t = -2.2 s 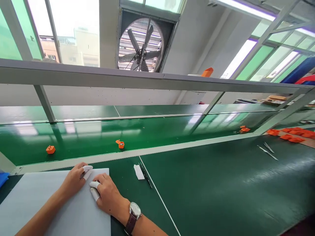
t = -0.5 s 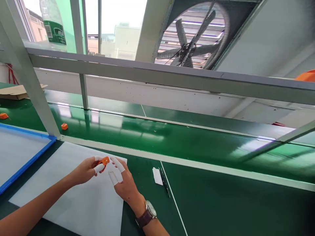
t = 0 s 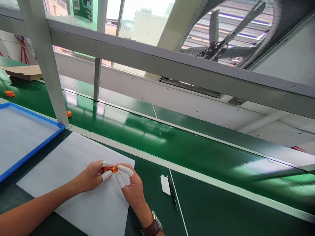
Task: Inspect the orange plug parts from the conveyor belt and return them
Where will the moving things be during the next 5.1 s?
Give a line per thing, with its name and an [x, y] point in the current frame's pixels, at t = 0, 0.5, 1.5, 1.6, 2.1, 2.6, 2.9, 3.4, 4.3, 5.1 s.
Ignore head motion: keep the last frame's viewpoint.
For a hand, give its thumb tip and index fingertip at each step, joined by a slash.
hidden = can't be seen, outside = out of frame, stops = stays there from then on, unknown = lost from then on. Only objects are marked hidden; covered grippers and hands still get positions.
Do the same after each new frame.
orange plug part: [112, 169] [108, 165] [112, 164] [112, 164] [115, 166] [114, 165] [116, 166] [117, 166] [117, 165] [113, 167]

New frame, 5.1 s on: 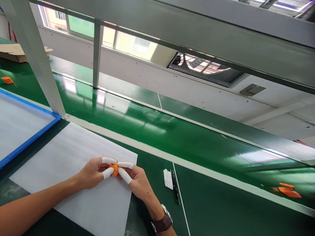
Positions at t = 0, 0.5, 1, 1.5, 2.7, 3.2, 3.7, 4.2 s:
orange plug part: [114, 170] [113, 171] [112, 164] [113, 157] [96, 109] stops
left hand: [113, 170]/[119, 164] [114, 167]/[119, 162] [112, 168]/[115, 157] [112, 156]/[113, 147] [110, 155]/[117, 155] [107, 159]/[115, 161] [105, 155]/[118, 157] [104, 153]/[116, 153]

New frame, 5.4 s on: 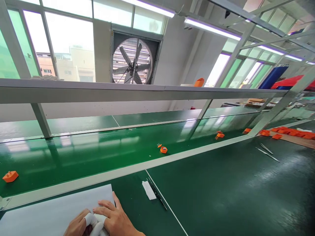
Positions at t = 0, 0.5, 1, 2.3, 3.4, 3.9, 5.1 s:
orange plug part: [163, 149] [163, 149] [163, 149] [163, 149] [163, 149] [135, 163] outside
right hand: [97, 224]/[97, 226] [99, 227]/[94, 222] [101, 233]/[90, 216] [102, 234]/[90, 213] [96, 230]/[91, 223] outside/[95, 224] [97, 230]/[93, 218]

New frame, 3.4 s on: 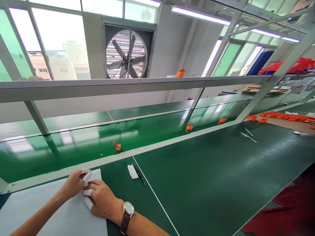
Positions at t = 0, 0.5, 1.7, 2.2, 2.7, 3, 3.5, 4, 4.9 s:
orange plug part: [118, 147] [114, 148] [60, 193] [51, 195] [50, 196] [51, 196] [53, 195] [58, 192] [48, 199]
left hand: [89, 178]/[90, 179] [114, 149]/[112, 148] [77, 200]/[83, 191] [76, 200]/[83, 189] [76, 201]/[83, 188] [77, 201]/[84, 191] [79, 206]/[85, 191] [80, 204]/[85, 192] [79, 200]/[81, 190]
right hand: [86, 200]/[82, 196] [91, 207]/[87, 198] [84, 198]/[81, 190] [85, 200]/[76, 193] [84, 199]/[79, 193] [83, 201]/[79, 196] [80, 202]/[79, 191] [82, 202]/[81, 189] [85, 201]/[77, 196]

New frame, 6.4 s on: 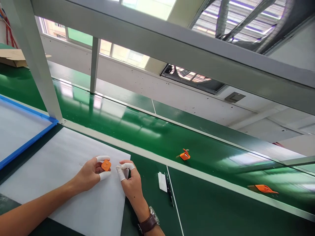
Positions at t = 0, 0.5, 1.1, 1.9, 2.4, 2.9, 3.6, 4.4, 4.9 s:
orange plug part: [106, 165] [136, 194] [110, 127] [55, 107] stops
orange plug part: [185, 155] [185, 155] [185, 155] [185, 155] [179, 150] [175, 184] [111, 173] [105, 175] [110, 174]
left hand: [110, 171]/[110, 159] [113, 172]/[114, 164] [106, 123]/[104, 119] [142, 149]/[142, 146] [163, 144]/[160, 141] [132, 161]/[134, 155] [109, 170]/[114, 165] [108, 170]/[113, 166] [109, 171]/[116, 164]
right hand: [120, 167]/[122, 170] [119, 169]/[116, 160] [119, 170]/[115, 162] [118, 171]/[114, 167] [119, 176]/[115, 163] [120, 171]/[114, 163] [116, 172]/[116, 164] [112, 178]/[111, 169] [115, 174]/[114, 162]

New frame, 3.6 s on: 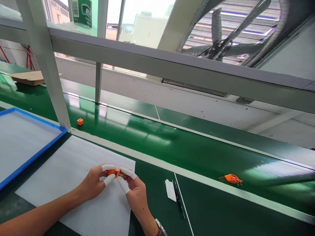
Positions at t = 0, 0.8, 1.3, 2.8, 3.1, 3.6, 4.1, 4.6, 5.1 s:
orange plug part: [114, 173] [107, 174] [112, 173] [120, 171] [114, 168] [123, 173] [140, 153] [156, 152] [156, 152]
orange plug part: [232, 179] [232, 179] [232, 179] [232, 179] [232, 179] [232, 179] [232, 179] [232, 179] [206, 171]
left hand: [114, 175]/[119, 171] [113, 175]/[117, 172] [114, 176]/[120, 170] [115, 176]/[119, 172] [114, 177]/[118, 168] [113, 175]/[113, 165] [117, 143]/[115, 134] [130, 144]/[132, 135] [151, 150]/[156, 144]
right hand: [120, 177]/[121, 170] [117, 184]/[115, 173] [119, 179]/[118, 168] [123, 176]/[119, 167] [125, 172]/[122, 169] [121, 177]/[117, 174] [121, 177]/[117, 175] [120, 176]/[117, 174] [119, 181]/[117, 175]

